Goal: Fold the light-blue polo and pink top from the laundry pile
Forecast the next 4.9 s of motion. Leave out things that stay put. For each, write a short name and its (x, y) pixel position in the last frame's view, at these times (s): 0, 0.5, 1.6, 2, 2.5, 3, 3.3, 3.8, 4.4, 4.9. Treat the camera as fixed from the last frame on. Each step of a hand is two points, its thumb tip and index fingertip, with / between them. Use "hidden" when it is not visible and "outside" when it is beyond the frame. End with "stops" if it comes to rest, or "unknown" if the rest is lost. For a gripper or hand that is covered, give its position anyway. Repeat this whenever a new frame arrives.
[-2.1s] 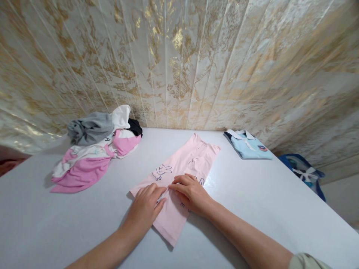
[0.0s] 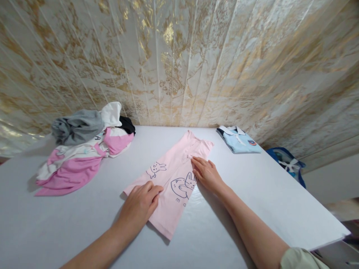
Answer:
pink bunny-print top: (172, 173) (172, 173) (173, 175) (174, 178) (175, 178) (175, 181) (171, 193) (172, 186) stops
left hand: (155, 196)/(163, 193) (135, 182)/(137, 178) (143, 212)/(149, 215) (137, 242)/(157, 225) (144, 222)/(161, 212) (158, 242)/(171, 233) (168, 218)/(173, 225) (161, 183)/(162, 175) (163, 179)/(160, 171) (174, 183)/(170, 179)
right hand: (196, 168)/(192, 159) (194, 168)/(190, 162) (173, 239)/(156, 225) (198, 228)/(175, 224) (195, 240)/(182, 232) (181, 239)/(169, 229) (194, 237)/(192, 250) (191, 183)/(188, 179) (191, 181)/(185, 177) (191, 182)/(186, 181)

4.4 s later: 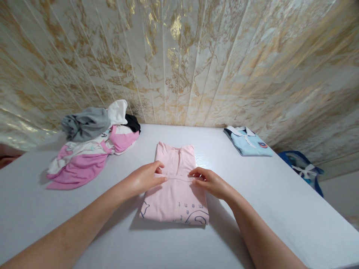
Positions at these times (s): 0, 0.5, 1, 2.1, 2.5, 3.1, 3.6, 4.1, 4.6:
pink bunny-print top: (176, 187) (177, 188) (175, 186) (174, 169) (175, 168) (175, 166) (174, 166) (174, 169) (174, 165)
left hand: (166, 179)/(164, 170) (177, 184)/(173, 179) (178, 180)/(177, 182) (174, 147)/(176, 144) (176, 142)/(177, 143) (158, 145)/(156, 147) (165, 142)/(167, 142) (178, 154)/(179, 146) (154, 143)/(156, 139)
right hand: (195, 182)/(189, 177) (196, 184)/(190, 182) (192, 179)/(188, 178) (190, 148)/(191, 145) (193, 144)/(193, 146) (194, 147)/(194, 143) (194, 145)/(194, 140) (181, 152)/(183, 144) (195, 147)/(197, 141)

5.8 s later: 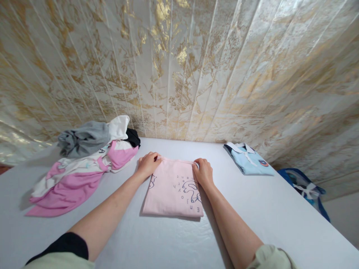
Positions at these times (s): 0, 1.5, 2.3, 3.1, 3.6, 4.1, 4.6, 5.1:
left hand: (161, 158)/(161, 159) (149, 205)/(160, 202) (155, 191)/(156, 194) (156, 185)/(154, 188) (163, 159)/(162, 161) (163, 160)/(162, 162) (159, 164)/(159, 158) (156, 177)/(157, 178)
right hand: (195, 164)/(195, 163) (206, 210)/(197, 204) (193, 205)/(186, 208) (195, 205)/(186, 206) (194, 204)/(186, 206) (194, 203)/(186, 206) (193, 202)/(187, 205) (205, 183)/(201, 184)

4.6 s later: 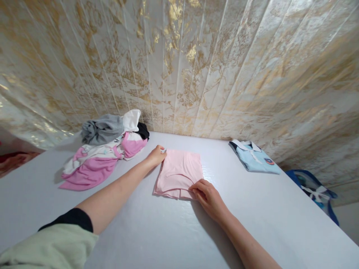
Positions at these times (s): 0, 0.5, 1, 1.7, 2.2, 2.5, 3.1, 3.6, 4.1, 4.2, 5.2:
left hand: (166, 156)/(165, 150) (163, 167)/(163, 168) (163, 164)/(162, 169) (164, 164)/(163, 168) (164, 168)/(163, 169) (165, 167)/(163, 169) (163, 168)/(162, 169) (162, 165)/(161, 167) (163, 164)/(160, 166) (165, 161)/(163, 161) (192, 160)/(196, 154)
right hand: (196, 190)/(189, 192) (207, 174)/(204, 175) (201, 168)/(203, 172) (202, 167)/(203, 172) (202, 169)/(203, 173) (201, 170)/(203, 173) (202, 170)/(203, 173) (203, 169)/(204, 172) (204, 169)/(204, 172) (206, 168)/(205, 169) (202, 155)/(202, 156)

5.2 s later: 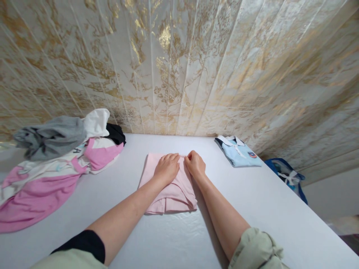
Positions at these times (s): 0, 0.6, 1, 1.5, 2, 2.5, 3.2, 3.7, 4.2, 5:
pink bunny-print top: (168, 182) (162, 186) (162, 186) (162, 187) (161, 186) (160, 186) (158, 188) stops
left hand: (178, 164)/(182, 157) (175, 169)/(175, 158) (169, 175)/(170, 164) (171, 176)/(173, 165) (172, 177)/(173, 166) (172, 177)/(173, 166) (187, 213)/(191, 212) (184, 207)/(191, 204) (180, 207)/(188, 209) (135, 182)/(142, 179)
right hand: (188, 157)/(188, 158) (190, 160)/(189, 157) (185, 163)/(185, 164) (183, 165)/(183, 166) (185, 178)/(187, 180) (190, 194)/(191, 195) (193, 199)/(195, 204) (194, 196)/(195, 199) (190, 191)/(192, 194) (177, 193)/(173, 189)

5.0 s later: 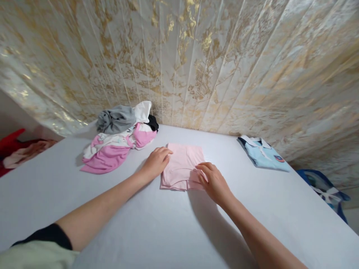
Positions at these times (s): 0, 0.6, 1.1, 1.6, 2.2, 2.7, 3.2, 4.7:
left hand: (167, 160)/(172, 159) (164, 160)/(168, 158) (165, 161)/(171, 156) (165, 161)/(171, 157) (167, 160)/(170, 157) (179, 184)/(180, 185) (182, 179)/(184, 171) (168, 154)/(166, 154)
right hand: (200, 174)/(196, 171) (181, 173)/(179, 164) (169, 182)/(164, 182) (166, 189)/(161, 188) (195, 172)/(188, 171) (204, 185)/(200, 186) (205, 183)/(199, 180) (217, 178)/(210, 175)

